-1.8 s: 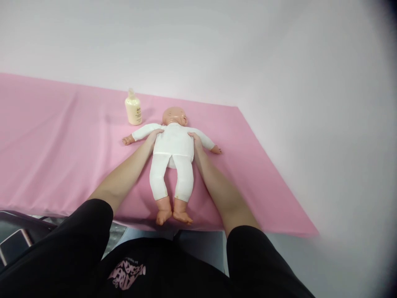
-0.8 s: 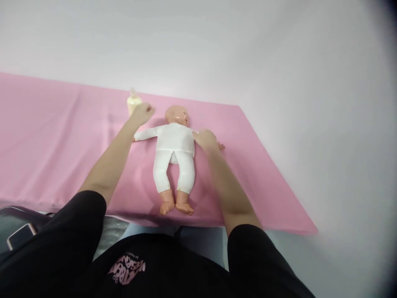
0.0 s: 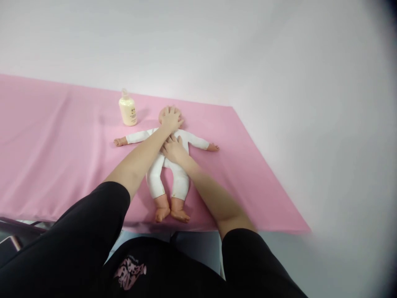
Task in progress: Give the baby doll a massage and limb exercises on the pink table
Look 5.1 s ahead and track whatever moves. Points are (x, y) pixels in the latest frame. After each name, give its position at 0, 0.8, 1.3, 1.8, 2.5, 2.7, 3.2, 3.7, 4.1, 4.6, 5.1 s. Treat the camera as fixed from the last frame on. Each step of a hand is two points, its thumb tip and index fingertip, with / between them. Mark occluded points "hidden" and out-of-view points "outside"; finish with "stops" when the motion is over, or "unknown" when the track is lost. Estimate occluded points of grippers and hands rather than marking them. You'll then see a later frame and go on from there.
left hand: (182, 122)/(181, 112) (168, 115)/(166, 108) (170, 115)/(171, 109) (168, 115)/(165, 108) stops
right hand: (160, 145)/(160, 142) (168, 115)/(170, 108) (173, 114)/(172, 109) (174, 115)/(177, 112) (172, 115)/(175, 109) (172, 114)/(173, 108) (173, 114)/(174, 109) (173, 115)/(176, 110) (172, 114)/(172, 108) (172, 114)/(174, 108) (173, 115)/(176, 110)

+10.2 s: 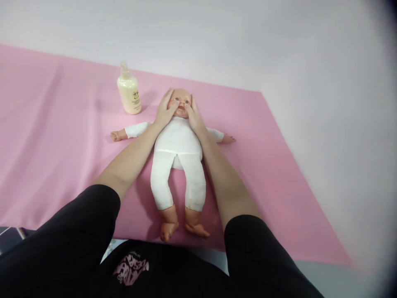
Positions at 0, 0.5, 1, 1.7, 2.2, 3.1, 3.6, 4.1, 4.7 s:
left hand: (178, 102)/(174, 90) (181, 101)/(185, 92) (177, 103)/(176, 90) (177, 102)/(176, 90) (177, 102)/(175, 90) (178, 101)/(176, 89) (178, 101)/(179, 90) (177, 101)/(175, 89) (167, 96)/(171, 91)
right hand: (184, 100)/(189, 92) (184, 101)/(182, 91) (184, 100)/(188, 92) (184, 100)/(188, 92) (184, 100)/(187, 91) (184, 100)/(188, 94) (183, 100)/(183, 90) (184, 101)/(187, 92) (192, 98)/(188, 95)

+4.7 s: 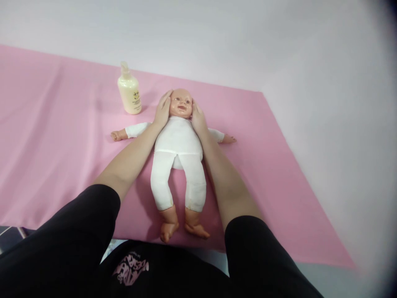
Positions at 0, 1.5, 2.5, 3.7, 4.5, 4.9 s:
left hand: (168, 96)/(171, 91) (171, 96)/(172, 92) (178, 99)/(173, 91) (178, 102)/(175, 91) (167, 97)/(170, 93) (179, 104)/(175, 90)

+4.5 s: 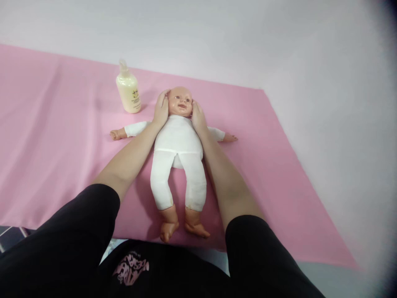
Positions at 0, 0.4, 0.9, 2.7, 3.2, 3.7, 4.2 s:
left hand: (167, 95)/(169, 91) (178, 103)/(174, 88) (169, 95)/(171, 90) (177, 100)/(173, 90) (178, 99)/(175, 89) (169, 95)/(172, 91) (167, 94)/(170, 92)

